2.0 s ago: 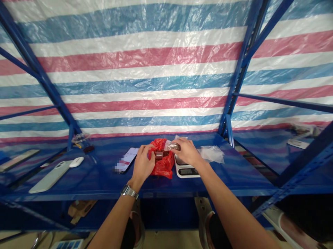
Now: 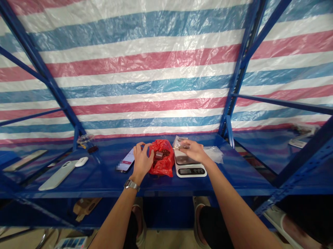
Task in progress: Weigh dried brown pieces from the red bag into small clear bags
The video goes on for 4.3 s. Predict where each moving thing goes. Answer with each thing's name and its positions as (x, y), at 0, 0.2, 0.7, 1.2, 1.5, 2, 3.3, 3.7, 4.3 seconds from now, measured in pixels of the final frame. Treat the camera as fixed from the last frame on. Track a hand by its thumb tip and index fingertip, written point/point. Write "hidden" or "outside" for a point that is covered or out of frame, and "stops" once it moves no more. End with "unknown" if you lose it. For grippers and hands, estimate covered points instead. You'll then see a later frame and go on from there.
small clear zip bag: (183, 145) (186, 149) (187, 152) (185, 151) (186, 148) (185, 149) (167, 148) stops
left hand: (151, 150)/(152, 145) (152, 149)/(153, 145) (147, 149)/(149, 144) (145, 149)/(148, 144) (145, 149)/(148, 144) (145, 150)/(148, 144) (162, 144)/(166, 144) stops
right hand: (180, 149)/(179, 146) (186, 153)/(185, 146) (196, 144)/(192, 138) (184, 150)/(184, 140) (184, 154)/(183, 143) (184, 155)/(183, 142) (173, 141)/(171, 144) (170, 143)/(168, 145) (170, 143)/(169, 145)

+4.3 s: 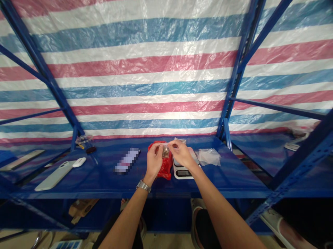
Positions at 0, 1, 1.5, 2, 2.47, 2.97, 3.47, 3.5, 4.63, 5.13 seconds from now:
small clear zip bag: (165, 151) (166, 151) (189, 134) (177, 144) (180, 142) stops
small clear zip bag: hidden hidden hidden hidden (205, 155) (188, 145) (152, 145) (149, 145) (146, 157) (141, 156)
left hand: (163, 145)/(165, 146) (166, 146)/(166, 147) (152, 147)/(156, 146) (152, 147)/(156, 148) (154, 146)/(158, 148) (176, 154)/(176, 149) (150, 145)/(154, 145) (147, 145)/(151, 146) (155, 169)/(147, 161) (155, 165)/(143, 156)
right hand: (169, 144)/(168, 146) (166, 145)/(165, 147) (190, 130)/(188, 129) (177, 139)/(178, 143) (201, 154)/(200, 151) (189, 142)/(188, 140) (165, 147)/(161, 146) (165, 149)/(160, 149) (167, 163)/(160, 161) (163, 164)/(155, 161)

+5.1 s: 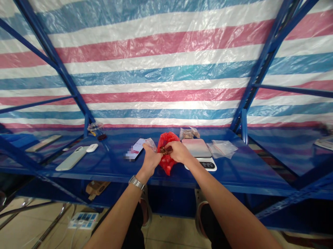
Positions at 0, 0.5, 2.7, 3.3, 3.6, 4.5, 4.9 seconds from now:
small clear zip bag: (150, 145) hidden hidden (160, 144) (154, 146) (156, 148) (157, 149)
right hand: (172, 154)/(164, 150) (168, 149)/(162, 146) (172, 147)/(164, 144) (166, 143)/(155, 142) (174, 144)/(165, 142) (175, 147)/(169, 145) (177, 146)/(171, 143)

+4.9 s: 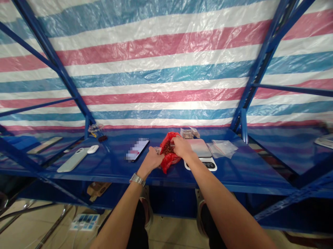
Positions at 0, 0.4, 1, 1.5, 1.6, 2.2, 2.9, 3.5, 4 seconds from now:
small clear zip bag: (157, 150) (154, 147) (153, 146) (150, 145) (151, 145) (162, 146) (164, 144) (164, 144) (158, 142)
left hand: (166, 155)/(161, 153) (164, 154)/(159, 150) (161, 152)/(158, 150) (158, 148)/(155, 147) (157, 148)/(155, 145) (165, 148)/(164, 146) (167, 145)/(165, 145) (167, 143)/(164, 144) (159, 146)/(158, 139)
right hand: (176, 147)/(171, 143) (175, 152)/(169, 149) (169, 153)/(163, 152) (168, 149)/(163, 147) (168, 148)/(164, 146) (168, 146)/(159, 145) (169, 144)/(160, 141) (169, 142)/(163, 138) (174, 145)/(164, 143)

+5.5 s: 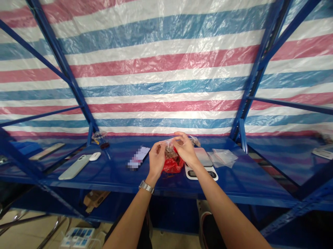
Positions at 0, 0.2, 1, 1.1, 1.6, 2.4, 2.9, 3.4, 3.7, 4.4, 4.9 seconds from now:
small clear zip bag: (170, 148) (172, 149) (173, 149) (174, 149) (174, 150) (174, 152) (173, 152) (175, 152) (198, 155) stops
left hand: (165, 143)/(166, 143) (168, 144)/(169, 144) (169, 144)/(170, 144) (170, 144)/(171, 144) (171, 145)/(172, 146) (172, 146)/(173, 147) (171, 146)/(173, 147) (172, 146)/(174, 146) (166, 144)/(167, 142) (173, 159)/(173, 154) (173, 153)/(174, 151)
right hand: (172, 140)/(175, 134) (174, 141)/(175, 137) (174, 142)/(174, 136) (174, 142)/(174, 136) (175, 144)/(173, 138) (174, 147)/(172, 141) (173, 146)/(173, 139) (173, 145)/(174, 139) (192, 145)/(192, 137) (202, 135)/(200, 133) (203, 142)/(202, 143)

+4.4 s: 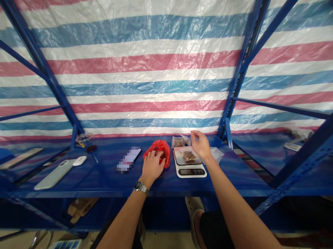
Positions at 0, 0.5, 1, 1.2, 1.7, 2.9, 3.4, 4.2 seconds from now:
small clear zip bag: (188, 156) (188, 156) (188, 156) (188, 156) (188, 153) (188, 141) hidden hidden
small clear zip bag: hidden hidden hidden hidden hidden (205, 154) (192, 143) (169, 146)
left hand: (164, 159)/(164, 154) (163, 153)/(165, 151) (158, 153)/(161, 152) (157, 154)/(160, 152) (155, 161)/(152, 153) (155, 160)/(154, 150) (192, 154)/(188, 138) (173, 150)/(169, 141)
right hand: (192, 134)/(190, 132) (193, 141)/(192, 141) (192, 144)/(194, 142) (193, 145)/(195, 144) (192, 146)/(191, 142) (208, 155)/(206, 152) (196, 138)/(195, 136) (172, 142)/(170, 137)

